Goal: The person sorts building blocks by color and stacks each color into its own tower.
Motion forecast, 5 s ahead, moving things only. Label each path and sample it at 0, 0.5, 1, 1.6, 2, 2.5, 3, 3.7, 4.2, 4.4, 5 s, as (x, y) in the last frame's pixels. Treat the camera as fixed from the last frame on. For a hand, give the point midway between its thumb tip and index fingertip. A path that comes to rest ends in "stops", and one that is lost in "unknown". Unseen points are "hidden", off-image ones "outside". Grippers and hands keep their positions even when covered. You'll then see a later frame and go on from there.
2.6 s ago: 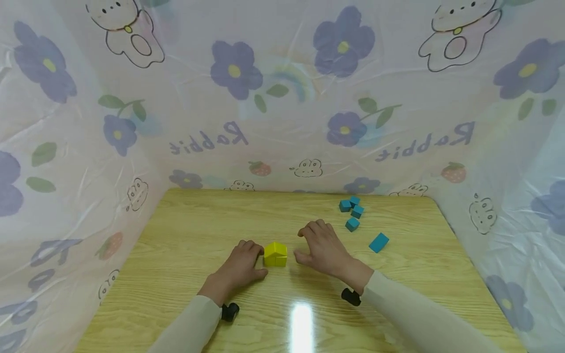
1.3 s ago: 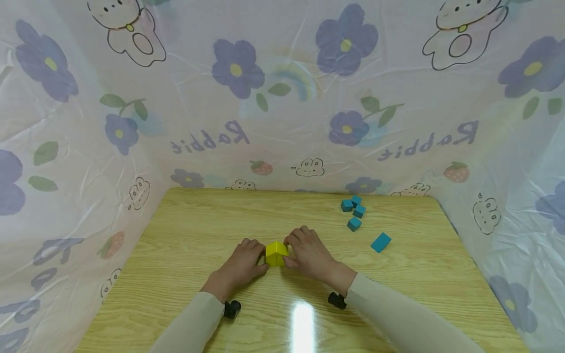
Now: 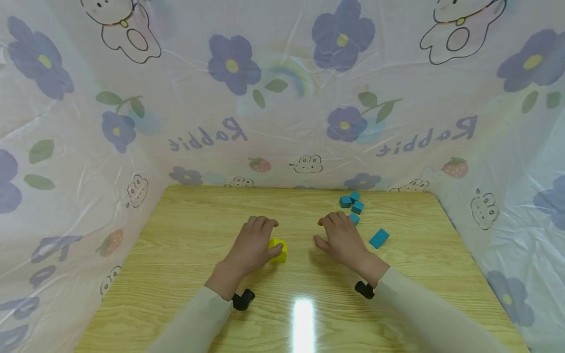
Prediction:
blue cube block: (355, 219) (355, 219) (354, 220) (356, 221) (349, 230) (334, 253) stops
left hand: (282, 238) (323, 231) (341, 231) (351, 220) (343, 229) (329, 254) (326, 259) stops
right hand: (320, 232) (355, 222) (360, 224) (360, 225) (352, 232) (337, 253) (337, 256) (336, 256) (338, 252) (347, 236) (369, 207)

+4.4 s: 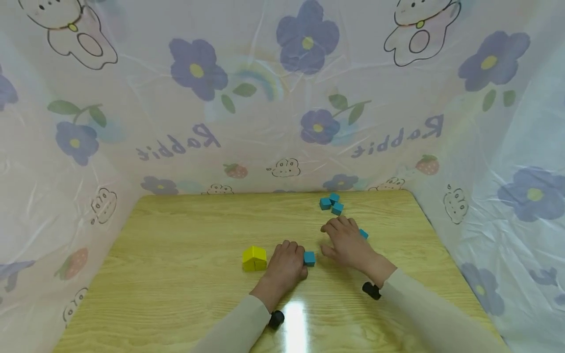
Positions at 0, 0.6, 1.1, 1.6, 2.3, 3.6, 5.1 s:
blue cube block: (337, 209) (337, 209) (337, 208) (336, 213) (324, 241) (320, 258) (320, 259)
right hand: (325, 239) (347, 207) (345, 210) (344, 213) (332, 243) (326, 260) (327, 239)

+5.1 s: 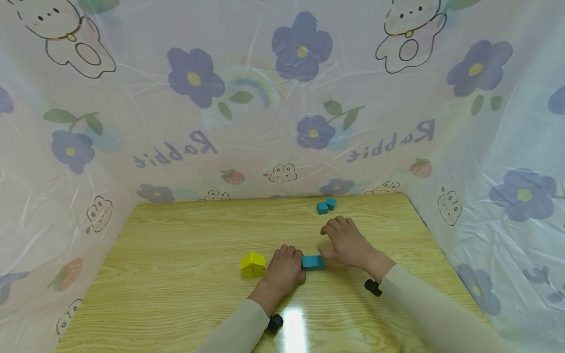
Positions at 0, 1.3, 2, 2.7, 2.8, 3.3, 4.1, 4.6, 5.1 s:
blue cube block: (322, 208) (322, 208) (321, 212) (318, 224) (317, 229) (312, 250) (308, 259) stops
right hand: (325, 242) (330, 207) (329, 213) (326, 226) (324, 230) (319, 252) (316, 259) stops

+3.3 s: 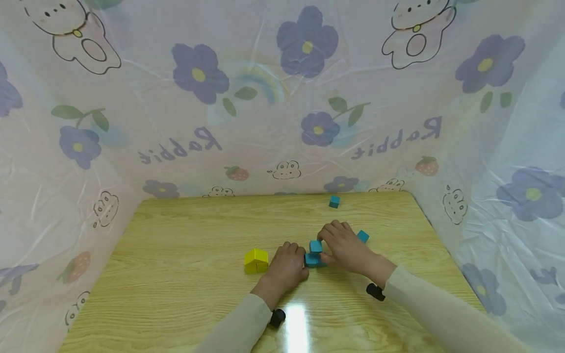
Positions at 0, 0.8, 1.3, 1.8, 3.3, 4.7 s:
right hand: (323, 249) (319, 257) (319, 257) (318, 257) (348, 207) (342, 205)

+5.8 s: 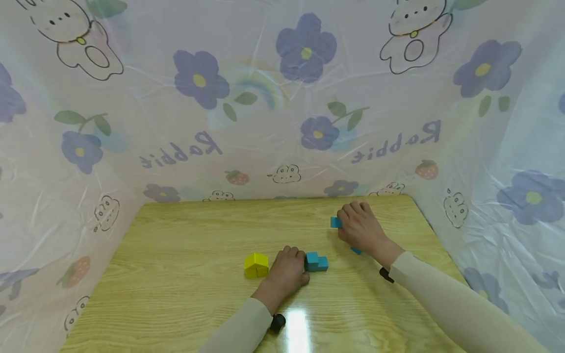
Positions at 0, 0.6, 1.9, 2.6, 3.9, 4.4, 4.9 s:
blue cube block: (335, 223) (329, 249) (323, 259) stops
right hand: (346, 223) (336, 252) (330, 261) (329, 261) (371, 239) (368, 241) (367, 243)

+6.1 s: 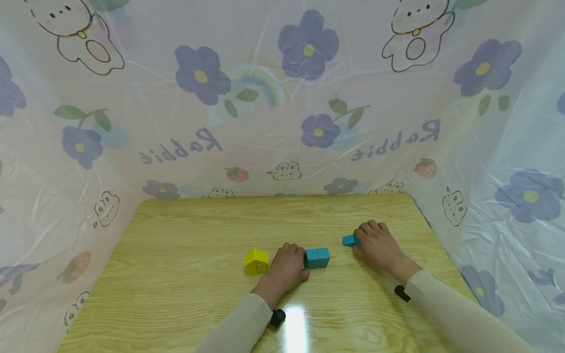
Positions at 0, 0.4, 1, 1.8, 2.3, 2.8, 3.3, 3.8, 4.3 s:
blue triangular block: (351, 240) (342, 235) (321, 247) (317, 250) stops
right hand: (359, 242) (348, 238) (327, 248) (325, 250) stops

